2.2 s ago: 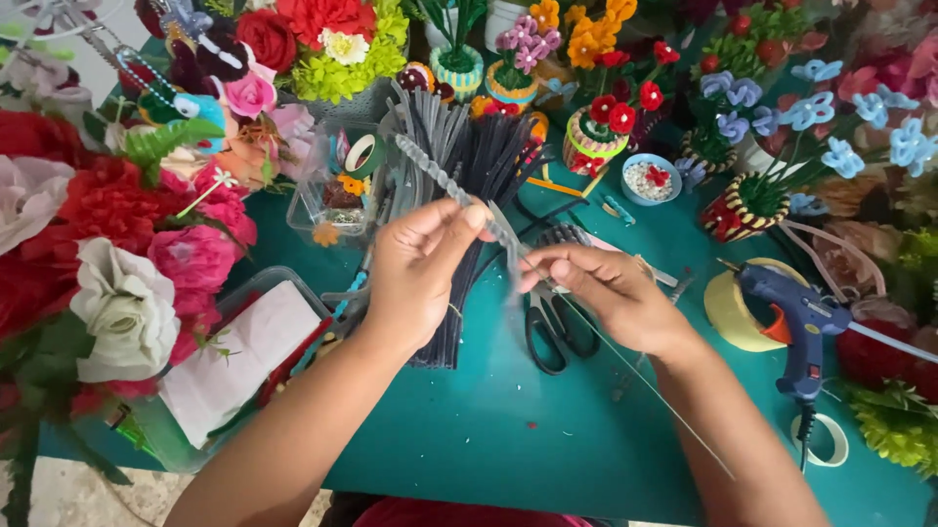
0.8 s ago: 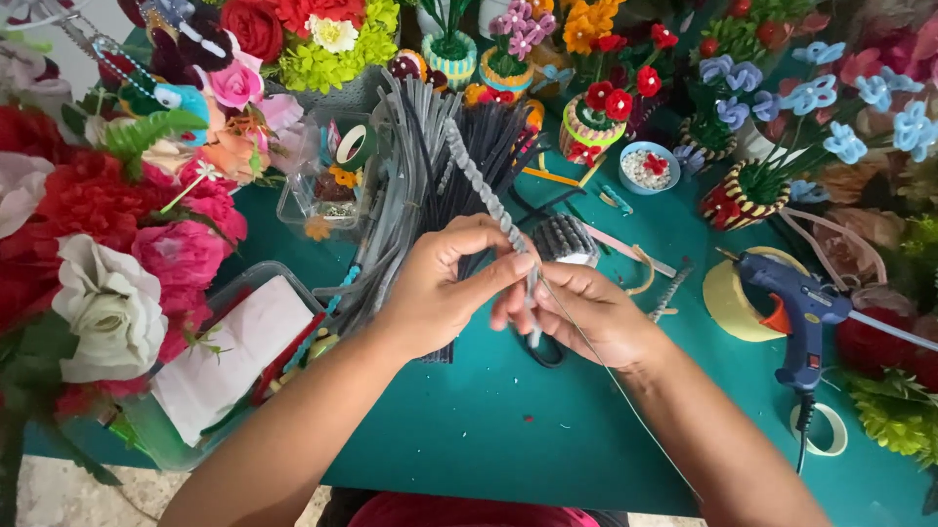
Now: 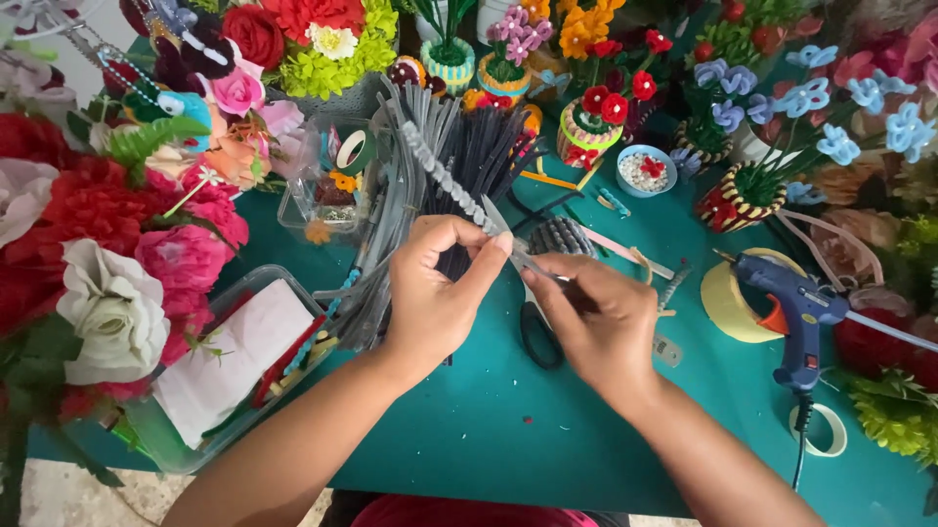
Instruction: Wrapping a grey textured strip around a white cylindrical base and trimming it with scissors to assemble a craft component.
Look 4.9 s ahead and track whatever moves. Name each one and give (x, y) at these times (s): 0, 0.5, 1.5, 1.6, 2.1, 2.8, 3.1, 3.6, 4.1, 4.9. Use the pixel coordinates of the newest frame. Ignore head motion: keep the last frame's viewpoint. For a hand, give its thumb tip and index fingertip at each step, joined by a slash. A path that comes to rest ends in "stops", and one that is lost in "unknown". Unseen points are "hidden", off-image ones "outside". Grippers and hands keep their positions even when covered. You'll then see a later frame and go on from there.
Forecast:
wire stem wrapped in grey pipe cleaner: (475, 212) (481, 215) (493, 216) (485, 222) (471, 210) (471, 208) (474, 213) (480, 211) (492, 203) (495, 205)
left hand: (507, 239)/(491, 259) (526, 258)/(522, 261) (535, 262)/(526, 254) (534, 267)/(531, 256) (520, 253)/(511, 255) (527, 256)/(508, 254) (525, 262)/(512, 249) (538, 271)/(519, 252) (535, 255)/(520, 242) (545, 259)/(528, 254)
right hand: (522, 275)/(525, 269) (528, 278)/(534, 268) (540, 279)/(545, 269) (540, 283)/(541, 274) (535, 271)/(534, 266) (534, 272)/(535, 262) (531, 277)/(538, 271) (531, 281)/(536, 275) (530, 267)/(534, 257) (536, 271)/(541, 264)

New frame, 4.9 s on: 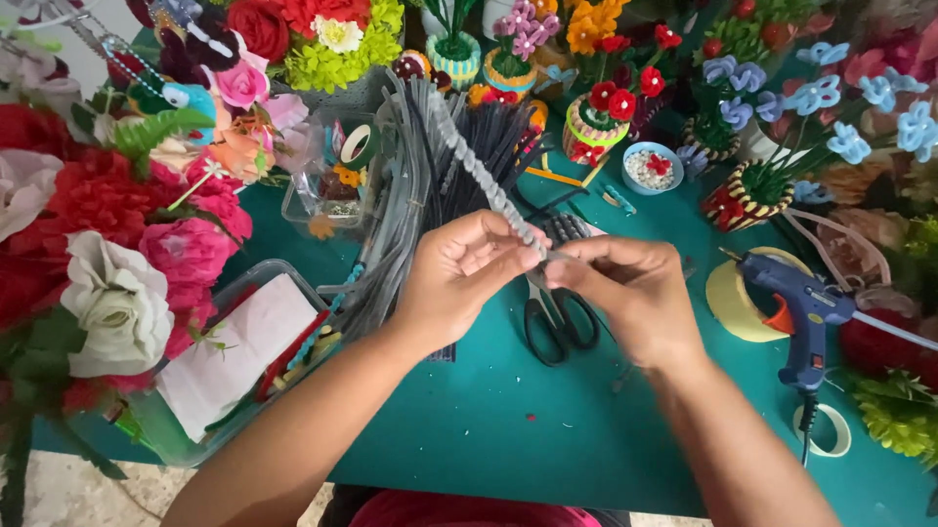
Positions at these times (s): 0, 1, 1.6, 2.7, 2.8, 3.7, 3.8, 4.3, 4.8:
wire stem wrapped in grey pipe cleaner: (501, 202) (468, 207) (474, 219) (456, 226) (457, 222) (476, 210) (471, 216) (468, 229) (460, 221)
left hand: (551, 256)/(534, 251) (527, 241)/(521, 240) (545, 259)/(529, 267) (521, 245)/(501, 294) (523, 244)/(519, 285) (541, 252)/(540, 246) (534, 245)/(534, 238) (541, 260)/(547, 240) (543, 244)/(546, 255)
right hand: (542, 269)/(547, 262) (540, 277)/(529, 270) (554, 282)/(550, 274) (538, 267)/(541, 269) (538, 269)/(545, 267) (547, 271)/(552, 263) (541, 266)/(557, 257) (547, 276)/(549, 265) (544, 256)/(547, 255)

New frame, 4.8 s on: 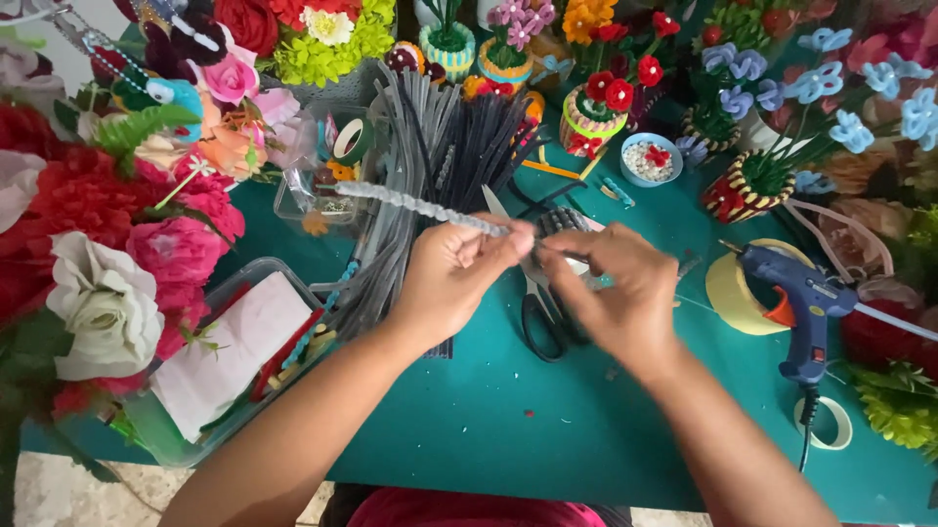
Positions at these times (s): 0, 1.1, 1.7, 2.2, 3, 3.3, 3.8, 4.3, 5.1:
wire stem wrapped in grey pipe cleaner: (454, 217) (451, 210) (455, 200) (453, 198) (452, 212) (436, 214) (429, 215) (438, 206) (432, 208)
left hand: (539, 239)/(542, 250) (528, 238)/(527, 230) (525, 243)/(524, 231) (530, 248)/(527, 231) (531, 243)/(529, 229) (519, 235)/(517, 234) (521, 234)/(515, 230) (533, 244)/(529, 235) (527, 245)/(522, 234)

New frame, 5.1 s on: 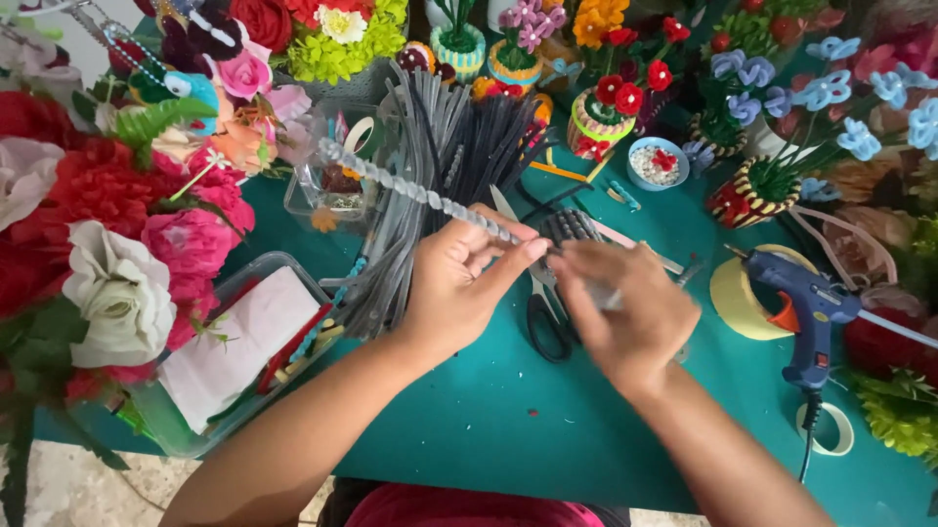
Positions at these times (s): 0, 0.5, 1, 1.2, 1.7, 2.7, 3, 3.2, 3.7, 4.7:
wire stem wrapped in grey pipe cleaner: (448, 206) (451, 197) (463, 192) (458, 197) (458, 187) (468, 180) (471, 177) (467, 173) (460, 171) (492, 170)
left hand: (541, 246)/(536, 235) (546, 246)/(545, 231) (550, 251)/(553, 236) (548, 256)/(550, 238) (542, 254)/(536, 239) (536, 246)/(520, 247) (546, 258)/(532, 256) (537, 249)/(527, 256) (535, 251)/(519, 257) (551, 253)/(534, 257)
right hand: (559, 263)/(564, 257) (549, 261)/(562, 252) (555, 266)/(560, 257) (549, 265)/(555, 254) (544, 260)/(548, 253) (547, 279)/(548, 257) (525, 285)/(536, 256) (572, 251)/(534, 250) (560, 248)/(549, 266) (536, 293)/(548, 287)

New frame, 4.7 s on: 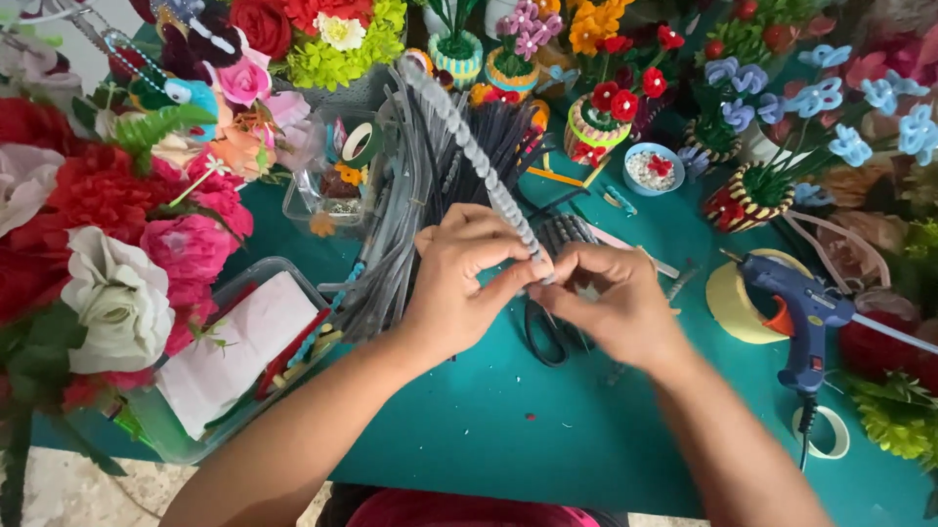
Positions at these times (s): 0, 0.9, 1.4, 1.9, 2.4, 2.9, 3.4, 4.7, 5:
wire stem wrapped in grey pipe cleaner: (488, 176) (463, 172) (503, 171) (466, 159) (440, 186) (433, 189) (422, 182) (446, 166) (447, 159)
left hand: (547, 258)/(530, 261) (547, 290)/(510, 306) (547, 271)/(523, 292) (528, 247)/(510, 257) (531, 261)/(503, 264) (542, 258)/(549, 245) (523, 238)/(525, 220) (524, 252)/(524, 241) (525, 250)/(527, 238)
right hand: (532, 297)/(545, 291) (553, 274)/(530, 279) (538, 282)/(528, 284) (540, 275)/(534, 285) (543, 271)/(539, 273) (548, 273)/(543, 270) (560, 266)/(546, 260) (534, 283)/(552, 302) (561, 250)/(543, 261)

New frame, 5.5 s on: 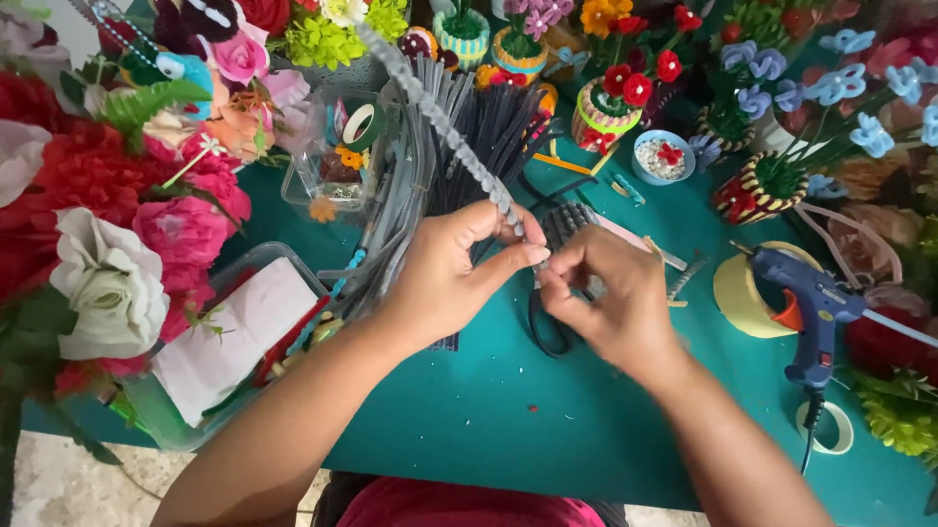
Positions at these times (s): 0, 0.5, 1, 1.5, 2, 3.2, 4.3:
wire stem wrapped in grey pipe cleaner: (459, 146) (447, 150) (444, 146) (448, 145) (444, 147) (443, 143) (501, 224)
left hand: (540, 252)/(538, 239) (540, 259)/(533, 247) (536, 243)/(532, 234) (537, 255)/(533, 243) (518, 228)/(519, 218) (532, 233)/(532, 217) (396, 63)/(424, 88)
right hand: (534, 277)/(546, 274) (549, 274)/(529, 302) (552, 288)/(553, 278) (556, 276)/(536, 296) (549, 266)/(538, 260) (540, 260)/(538, 263) (616, 413)/(605, 417)

